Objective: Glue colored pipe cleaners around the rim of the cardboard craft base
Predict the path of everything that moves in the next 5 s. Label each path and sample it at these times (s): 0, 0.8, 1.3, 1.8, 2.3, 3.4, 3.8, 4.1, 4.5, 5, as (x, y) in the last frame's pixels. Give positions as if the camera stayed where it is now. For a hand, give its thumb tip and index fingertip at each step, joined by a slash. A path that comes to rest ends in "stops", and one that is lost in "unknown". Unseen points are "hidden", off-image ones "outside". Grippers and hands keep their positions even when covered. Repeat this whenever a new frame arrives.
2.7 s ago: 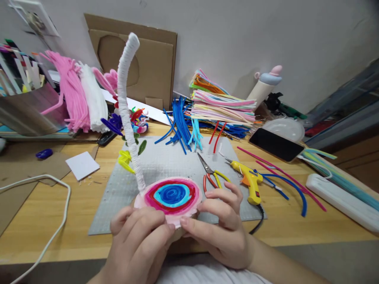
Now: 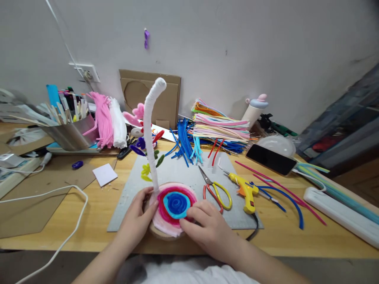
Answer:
round cardboard craft base with colored spiral and white stem: (174, 207) (174, 196) (175, 189) stops
scissors with red and yellow handles: (211, 186) (211, 186) (211, 186) (211, 186) (210, 184) (158, 210) (126, 180) (135, 178) stops
yellow hot glue gun: (246, 190) (246, 190) (246, 190) (246, 190) (246, 190) (246, 190) (246, 190) (246, 190) (243, 184) (238, 169)
left hand: (157, 200)/(154, 190) (157, 189)/(154, 177) (167, 182)/(168, 171) (174, 185)/(173, 171) (178, 215)/(187, 194) (162, 245)/(167, 204) (138, 186)/(125, 173) (142, 181)/(130, 170) (149, 189)/(145, 175) (163, 203)/(165, 184)
right hand: (187, 224)/(180, 224) (182, 209)/(184, 180) (185, 196)/(187, 173) (177, 192)/(178, 174) (214, 199)/(211, 191) (173, 233)/(161, 227) (192, 222)/(181, 216) (217, 217)/(209, 217) (241, 210)/(236, 203) (239, 187)/(234, 186)

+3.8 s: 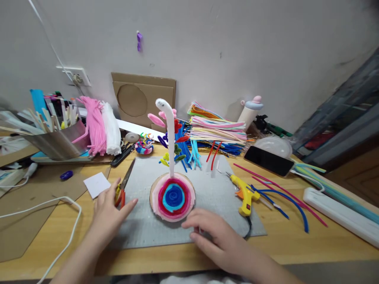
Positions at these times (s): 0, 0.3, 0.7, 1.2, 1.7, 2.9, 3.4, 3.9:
round cardboard craft base with colored spiral and white stem: (172, 197) (172, 197) (172, 197) (172, 197) (174, 196) (173, 189) stops
scissors with red and yellow handles: (121, 190) (131, 187) stops
yellow hot glue gun: (245, 192) (245, 192) (244, 189) (238, 173) (233, 182) stops
left hand: (134, 196)/(120, 182) (138, 190)/(125, 179) (146, 199)/(141, 184) (161, 214)/(163, 193) (167, 224)/(175, 194) (175, 196)/(180, 198) (175, 197)/(181, 197) (169, 196)/(178, 192)
right hand: (194, 237)/(182, 231) (220, 228)/(211, 228) (244, 216)/(238, 209) (240, 192)/(235, 190) (242, 209)/(237, 213) (199, 209)/(186, 200) (207, 198)/(196, 199) (216, 140)/(217, 141)

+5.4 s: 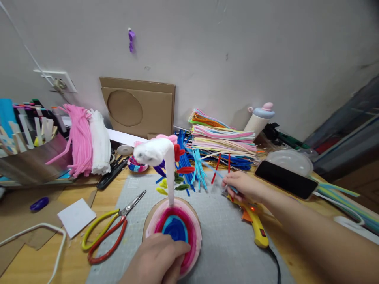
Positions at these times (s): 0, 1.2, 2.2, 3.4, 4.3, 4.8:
light blue pipe cleaner: (218, 174) (199, 251) (208, 250) (188, 252) (166, 194) (165, 199)
left hand: (176, 254)/(189, 251) (186, 271)/(193, 248) (159, 246)/(170, 247) (168, 251)/(176, 247) (149, 213)/(151, 199) (147, 217)/(144, 227)
right hand: (221, 181)/(224, 184) outside (256, 252)/(256, 270) (203, 267)/(191, 266) unknown

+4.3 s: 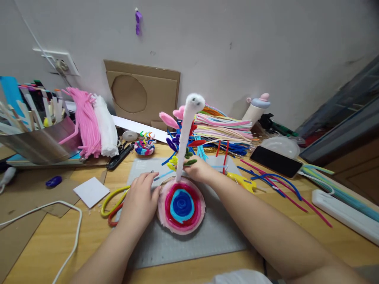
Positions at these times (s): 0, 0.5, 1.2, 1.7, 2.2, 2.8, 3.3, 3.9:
round cardboard craft base with colored spiral and white stem: (181, 205) (181, 205) (185, 205) (194, 202) stops
yellow hot glue gun: (243, 183) (243, 183) (243, 183) (246, 190) (266, 191) (267, 187) (259, 203) (267, 214)
light blue pipe cleaner: (173, 171) (173, 175) (167, 182) (173, 185) (171, 181) (164, 165) (161, 160) (168, 188)
left hand: (159, 185)/(159, 175) (158, 189)/(155, 196) (162, 206)/(156, 213) (170, 230)/(163, 239) (160, 215)/(155, 220) (166, 188)/(164, 185) (166, 192)/(161, 194) (173, 206)/(166, 215)

